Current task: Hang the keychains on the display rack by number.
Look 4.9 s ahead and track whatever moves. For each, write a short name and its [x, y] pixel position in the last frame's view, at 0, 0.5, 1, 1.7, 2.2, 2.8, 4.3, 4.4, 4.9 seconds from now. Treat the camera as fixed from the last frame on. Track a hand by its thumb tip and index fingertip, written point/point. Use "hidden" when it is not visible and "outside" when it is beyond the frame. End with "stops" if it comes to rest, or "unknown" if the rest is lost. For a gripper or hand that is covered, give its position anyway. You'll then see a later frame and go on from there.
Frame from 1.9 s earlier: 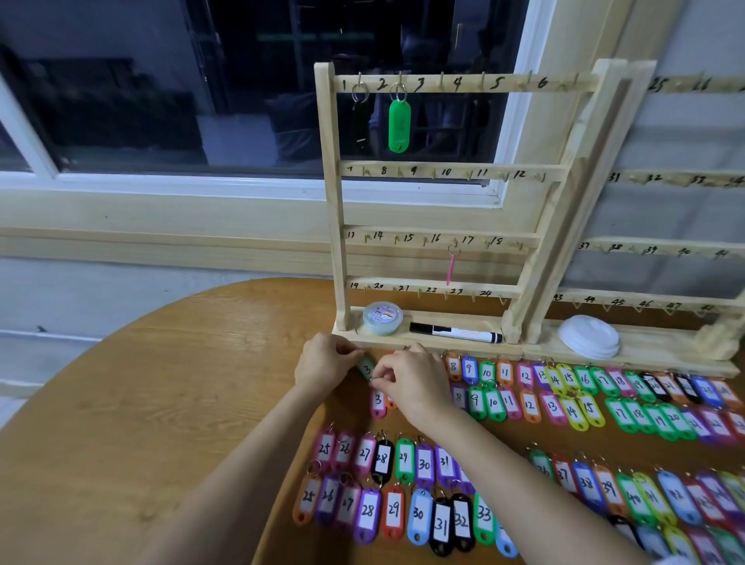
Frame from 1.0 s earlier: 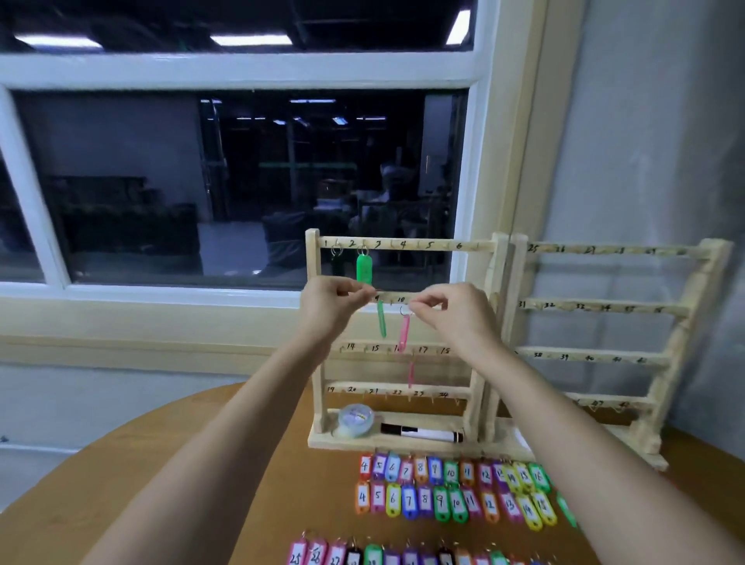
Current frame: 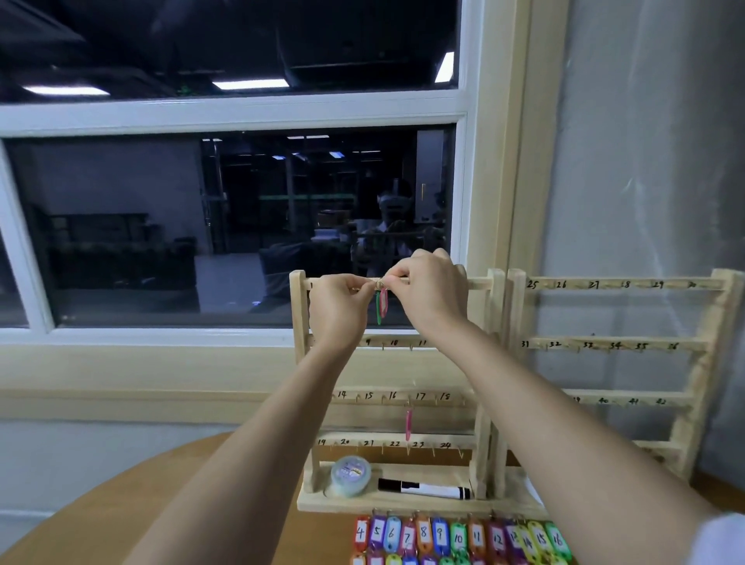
red-orange keychain number 4: [361, 534] [361, 534] [361, 534] [357, 539] [349, 538] hidden [407, 307] [403, 314] hidden
orange keychain number 4: [357, 560] [357, 560] [357, 560] [357, 560] outside [399, 487] [411, 308] [414, 312] [411, 319]
left hand: [370, 275]/[374, 280] [368, 337]/[362, 338] [345, 519]/[345, 512] [357, 522]/[358, 519] [342, 517]/[344, 517] [361, 455]/[360, 463] [401, 281]/[406, 285] [396, 287]/[402, 290] [377, 429]/[376, 430]
right hand: [391, 268]/[384, 280] [391, 334]/[390, 326] [387, 514]/[386, 502] [363, 548]/[358, 533] [362, 534]/[361, 542] [401, 451]/[399, 456] [425, 270]/[415, 282] [421, 277]/[416, 285] [416, 437]/[415, 431]

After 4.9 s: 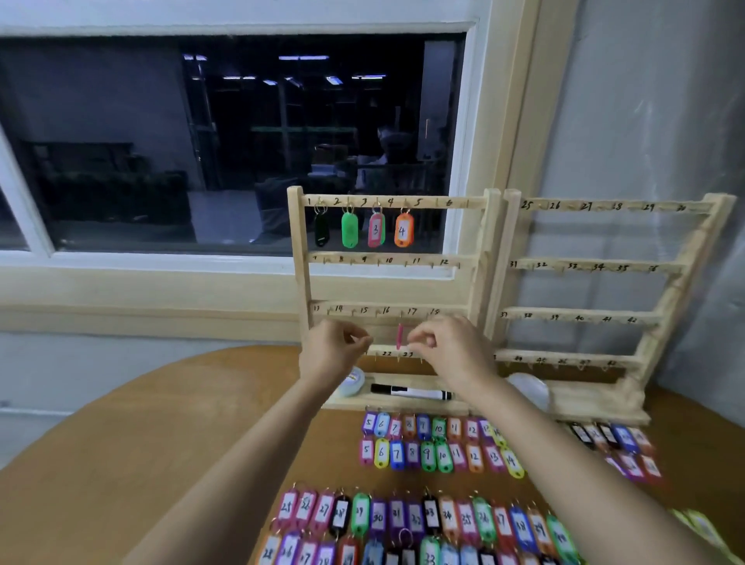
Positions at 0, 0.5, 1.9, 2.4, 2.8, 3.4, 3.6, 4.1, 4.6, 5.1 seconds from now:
purple keychain number 5: [369, 422] [369, 422] [402, 289] [435, 216] [433, 229] stops
pink keychain number 5: [367, 451] [367, 451] [430, 311] [451, 236] [440, 228] [433, 230] stops
light blue keychain number 6: [382, 424] [382, 424] [382, 424] [382, 424] [382, 424] [382, 424] [382, 424] [382, 424] [381, 424] [379, 388]
yellow keychain number 6: [382, 453] [382, 453] [382, 453] [382, 453] [382, 453] [382, 453] [382, 453] [382, 453] [382, 452] [405, 412]
left hand: [371, 336]/[369, 337] [364, 404]/[364, 396] [403, 267]/[405, 268] [428, 182]/[434, 187] [427, 191]/[432, 197] [404, 308]/[402, 305] [380, 371]/[380, 371] [378, 411]/[379, 401] [376, 412]/[377, 411] [377, 374]/[377, 376]
right hand: [405, 341]/[405, 337] [381, 413]/[381, 411] [433, 286]/[432, 302] [457, 197]/[453, 210] [448, 185]/[443, 198] [439, 268]/[435, 256] [419, 355]/[417, 350] [391, 428]/[390, 423] [386, 426]/[384, 431] [400, 389]/[400, 393]

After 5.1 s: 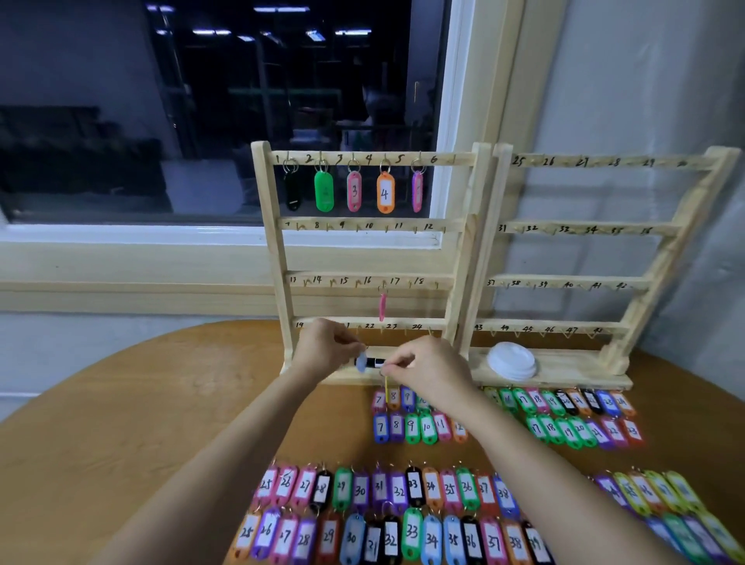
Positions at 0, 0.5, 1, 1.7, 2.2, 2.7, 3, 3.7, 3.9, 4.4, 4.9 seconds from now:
light blue keychain number 6: [361, 362] [422, 258] [456, 183] [449, 189] stops
yellow keychain number 6: [387, 386] [443, 271] [467, 213] [451, 184] [448, 194] stops
pink keychain number 7: [380, 400] [380, 400] [380, 400] [380, 400] [380, 400] [380, 400] [380, 400] [362, 400] [344, 379] [290, 314] [293, 246]
blue keychain number 7: [381, 428] [381, 428] [381, 428] [381, 428] [381, 428] [381, 428] [381, 428] [380, 425] [374, 409] [319, 322] [304, 262]
left hand: [358, 347]/[358, 349] [412, 227]/[409, 235] [449, 146]/[455, 154] [423, 178]/[428, 192] [390, 263]/[390, 261] [372, 381]/[368, 381] [383, 389]/[380, 383] [359, 380]/[355, 384] [338, 371]/[337, 378] [291, 293]/[290, 299] [285, 216]/[287, 222]
right hand: [382, 363]/[382, 367] [448, 238]/[449, 241] [477, 175]/[470, 184] [465, 146]/[459, 164] [442, 240]/[440, 238] [400, 386]/[396, 386] [392, 399]/[390, 396] [378, 397]/[377, 399] [379, 383]/[373, 392] [318, 308]/[319, 314] [301, 229]/[302, 231]

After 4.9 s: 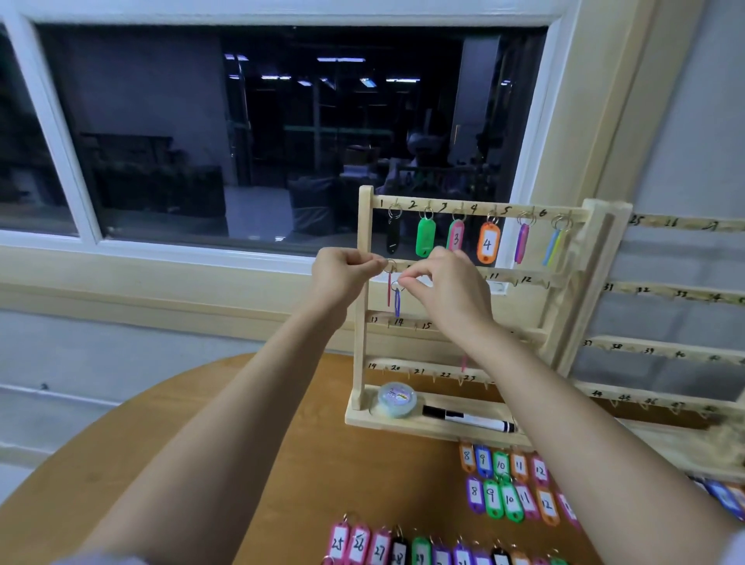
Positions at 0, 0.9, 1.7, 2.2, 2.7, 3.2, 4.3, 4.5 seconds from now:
orange keychain number 8: [468, 458] [468, 458] [468, 458] [468, 458] [466, 456] [419, 373] [414, 300] [416, 296]
purple keychain number 8: [475, 494] [475, 494] [475, 494] [475, 494] [478, 482] [452, 397] [422, 292] [423, 299]
left hand: [383, 258]/[382, 263] [385, 319]/[385, 319] [459, 443]/[459, 433] [460, 435]/[464, 431] [451, 431]/[452, 433] [414, 350]/[414, 358] [411, 274]/[413, 279] [417, 303]/[414, 305]
right hand: [400, 272]/[398, 274] [403, 280]/[397, 263] [491, 453]/[487, 442] [469, 474]/[472, 464] [483, 451]/[478, 454] [454, 369]/[451, 376] [440, 258]/[432, 270] [435, 268]/[430, 264]

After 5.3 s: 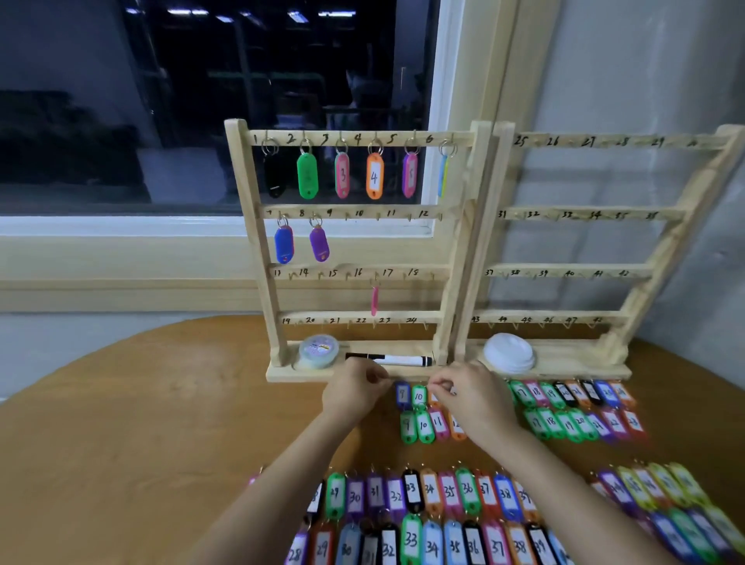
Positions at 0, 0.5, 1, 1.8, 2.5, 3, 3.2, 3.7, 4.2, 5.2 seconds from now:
blue keychain number 9: [403, 395] [403, 395] [403, 395] [398, 398] [356, 387] [344, 304] [342, 262] [351, 237] [350, 244] [350, 244]
green keychain number 9: [409, 426] [409, 426] [409, 426] [409, 426] [404, 418] [358, 327] [360, 287] [353, 246] [355, 245] [346, 244]
left hand: [390, 378]/[388, 377] [401, 381]/[396, 379] [387, 380]/[385, 376] [388, 379]/[389, 381] [356, 367]/[355, 373] [329, 279]/[332, 285] [332, 232]/[334, 236] [339, 201]/[339, 209] [330, 233]/[332, 237] [398, 383]/[403, 379]
right hand: [428, 383]/[426, 386] [420, 394]/[418, 392] [415, 386]/[412, 381] [402, 378]/[400, 379] [398, 389]/[397, 390] [363, 299]/[362, 306] [361, 251]/[357, 256] [360, 209]/[355, 220] [356, 210]/[351, 214] [426, 404]/[427, 394]

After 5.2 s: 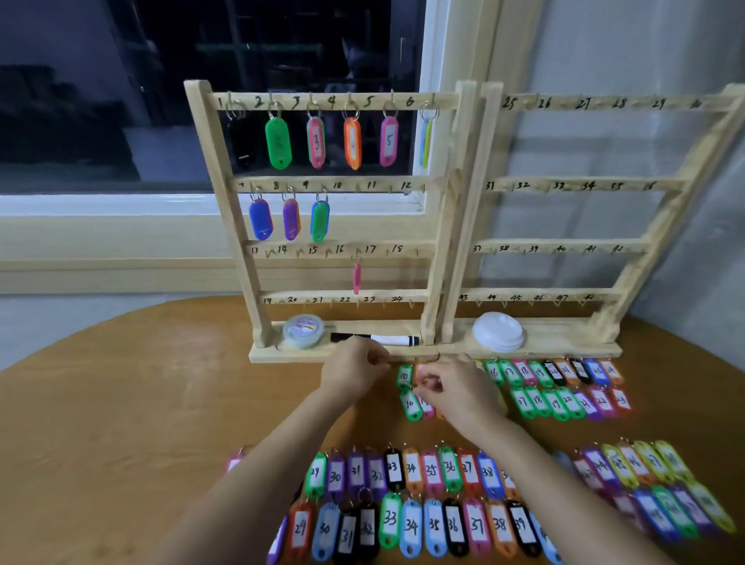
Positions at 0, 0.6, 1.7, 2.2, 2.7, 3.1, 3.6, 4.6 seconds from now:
green keychain number 10: [404, 376] [403, 378] [361, 221] [356, 213] [354, 220] stops
green keychain number 10: [411, 405] [411, 405] [376, 242] [361, 209] [358, 220] stops
orange keychain number 11: [422, 374] [422, 374] [422, 374] [422, 374] [422, 374] [422, 374] [422, 374] [403, 363]
pink keychain number 11: [426, 407] [426, 407] [426, 407] [426, 407] [426, 407] [426, 407] [426, 407] [423, 377]
left hand: [384, 363]/[388, 359] [405, 359]/[407, 358] [351, 185]/[349, 192] [349, 183]/[349, 190] [362, 245]/[361, 249] [390, 343]/[387, 347] [413, 359]/[423, 346] [392, 346]/[396, 351]
right hand: [411, 383]/[412, 374] [411, 377]/[410, 376] [385, 207]/[385, 218] [368, 169]/[363, 185] [378, 219]/[371, 206] [435, 345]/[432, 340] [428, 378]/[431, 367] [420, 361]/[417, 368]

